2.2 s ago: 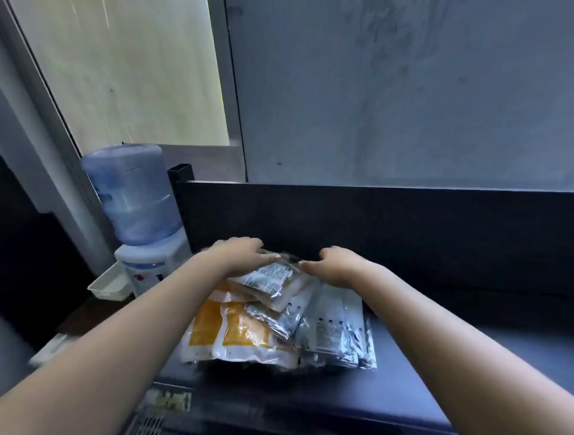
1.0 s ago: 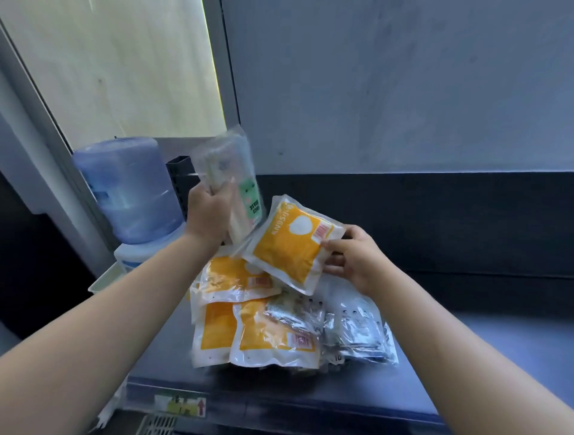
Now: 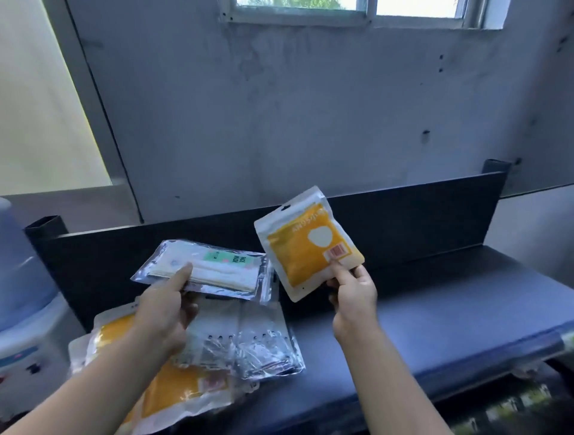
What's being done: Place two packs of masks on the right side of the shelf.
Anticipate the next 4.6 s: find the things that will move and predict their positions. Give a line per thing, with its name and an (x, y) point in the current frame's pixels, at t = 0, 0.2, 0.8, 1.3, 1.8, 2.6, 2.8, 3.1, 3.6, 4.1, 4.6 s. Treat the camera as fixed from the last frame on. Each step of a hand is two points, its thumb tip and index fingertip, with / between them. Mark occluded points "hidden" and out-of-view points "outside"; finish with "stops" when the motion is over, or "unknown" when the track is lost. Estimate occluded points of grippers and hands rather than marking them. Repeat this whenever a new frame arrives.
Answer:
clear face mask pack with green label: (208, 269) (247, 267) (353, 261) (431, 269) (478, 278) (485, 278) (484, 281) (478, 281) (457, 286) (435, 277) (435, 277)
orange and white KN95 mask pack: (307, 242) (338, 247) (393, 245) (459, 242) (510, 254) (484, 266) stops
left hand: (190, 263)/(191, 270) (206, 264)/(224, 266) (355, 275)/(348, 263) (449, 290)/(433, 273) (498, 286)/(481, 287) (500, 305)/(471, 279) (499, 309)/(468, 294) (508, 306)/(483, 292) (504, 311)/(475, 302) (516, 306)/(474, 298) (519, 268)/(464, 254)
right hand: (331, 259)/(332, 254) (365, 254)/(363, 248) (427, 241)/(441, 225) (497, 250)/(500, 244) (552, 263)/(573, 251) (537, 278)/(526, 271) (517, 283)/(498, 266) (517, 281)/(497, 265) (523, 282)/(502, 266) (519, 279)/(502, 260) (511, 261)/(493, 242)

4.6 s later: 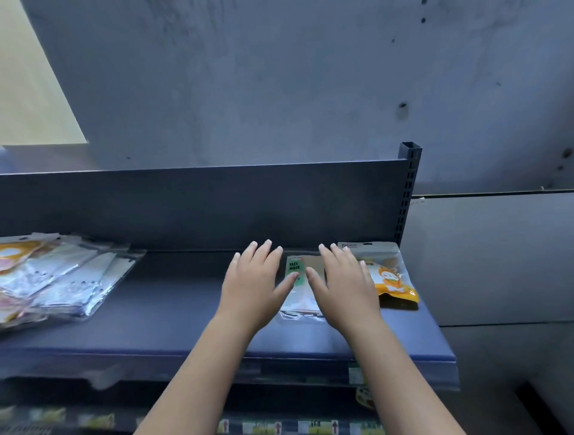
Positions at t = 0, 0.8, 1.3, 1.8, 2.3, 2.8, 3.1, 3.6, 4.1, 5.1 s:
clear face mask pack with green label: (49, 269) (49, 269) (49, 269) (49, 269) (35, 271) (42, 236) (46, 232) (54, 239) (51, 241) (98, 230)
orange and white KN95 mask pack: (16, 253) (16, 253) (16, 253) (37, 259) (31, 254) (15, 245) (8, 239) (12, 239) (22, 253) (40, 229)
left hand: (294, 273)/(278, 248) (105, 237)/(109, 226) (13, 248)/(12, 245) outside outside outside outside outside outside outside
right hand: (311, 265)/(323, 241) (134, 232)/(159, 213) (31, 257)/(62, 245) (18, 265)/(54, 246) (24, 254)/(35, 242) (17, 239)/(24, 233) (30, 222)/(24, 225) (44, 237)/(35, 228) (17, 225)/(24, 224) (75, 232)/(83, 225)

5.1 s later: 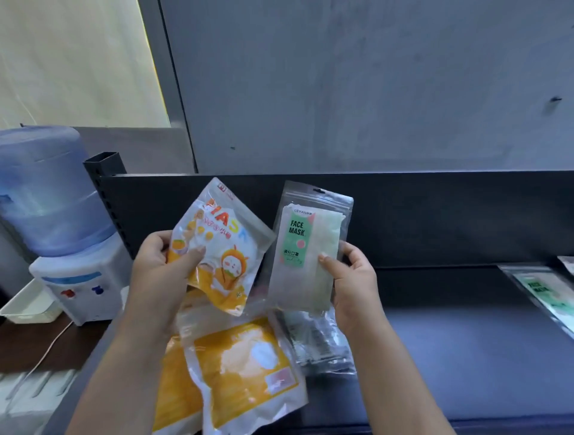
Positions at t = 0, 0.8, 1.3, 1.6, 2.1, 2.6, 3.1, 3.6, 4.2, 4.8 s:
clear face mask pack with green label: (309, 248) (503, 283) (570, 295) outside (573, 314) (562, 308) stops
orange and white KN95 mask pack: (220, 247) (434, 257) (501, 261) (530, 270) (534, 274) outside outside outside outside outside
left hand: (201, 246)/(189, 238) (460, 279)/(436, 263) (542, 284)/(520, 262) outside/(560, 272) outside/(569, 273) outside outside outside outside (487, 309)/(455, 281)
right hand: (320, 258)/(325, 247) (551, 286)/(542, 271) outside outside outside outside outside outside outside (520, 305)/(505, 275)

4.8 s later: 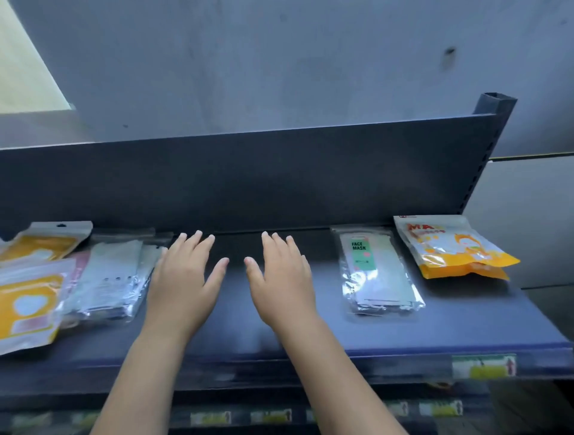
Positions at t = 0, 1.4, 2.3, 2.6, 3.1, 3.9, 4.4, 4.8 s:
orange and white KN95 mask pack: (29, 305) (29, 305) (25, 324) (33, 332) outside (10, 295) (6, 275) outside
clear face mask pack with green label: (109, 276) (109, 276) (109, 276) (101, 256) (77, 225) (33, 200) (25, 191) (23, 179)
left hand: (223, 261)/(211, 237) outside outside outside/(9, 283) outside outside outside outside
right hand: (251, 256)/(267, 230) (10, 274)/(42, 257) (69, 280)/(99, 276) (71, 279)/(90, 281) (60, 259)/(63, 274) (32, 238)/(26, 239) (13, 246)/(5, 239) outside

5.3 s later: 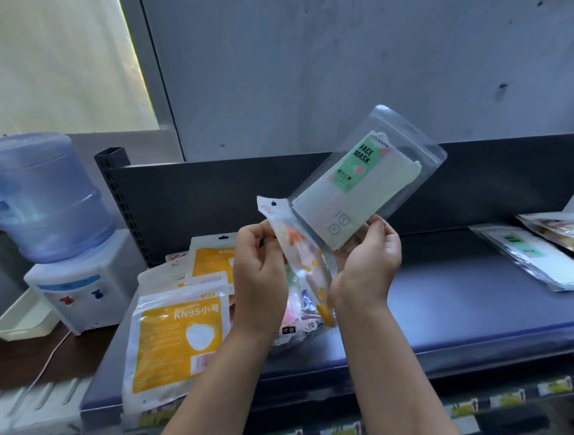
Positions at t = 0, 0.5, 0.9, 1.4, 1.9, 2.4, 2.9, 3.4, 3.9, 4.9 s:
orange and white KN95 mask pack: (300, 258) (340, 250) (318, 245) (344, 246) (404, 248) (426, 253) (424, 255) (419, 253) (413, 258) (497, 229)
clear face mask pack with green label: (363, 184) (430, 192) (448, 202) (481, 226) (532, 235) (563, 240) (538, 252) (527, 255) (527, 256) (518, 252)
left hand: (272, 235)/(280, 231) (356, 231)/(353, 215) (328, 221)/(323, 212) (359, 223)/(353, 217) (450, 227)/(440, 220) (498, 245)/(473, 233) (498, 251)/(491, 233) (500, 247)/(493, 229) (501, 249)/(477, 234) outside
right hand: (376, 224)/(367, 218) (424, 207)/(418, 205) (458, 218)/(450, 213) (511, 230)/(506, 227) (570, 234)/(560, 222) outside outside/(572, 234) outside/(559, 223) outside/(567, 225) outside

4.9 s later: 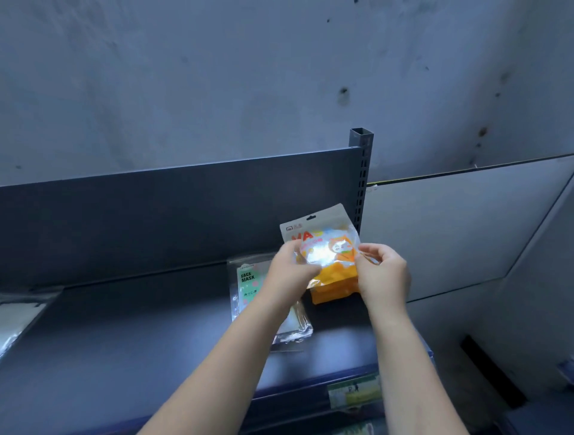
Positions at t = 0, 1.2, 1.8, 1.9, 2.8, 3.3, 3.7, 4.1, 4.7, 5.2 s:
orange and white KN95 mask pack: (323, 249) (336, 253) (353, 239) stops
clear face mask pack with blue print: outside outside outside outside outside outside outside outside (4, 302) (14, 297)
left hand: (316, 270)/(305, 241) (316, 263)/(303, 248) (158, 297)/(133, 275) (120, 302)/(104, 277) outside outside outside outside outside outside
right hand: (358, 254)/(356, 249) (332, 269)/(334, 258) (199, 291)/(218, 260) (168, 292)/(191, 262) outside outside outside outside outside outside

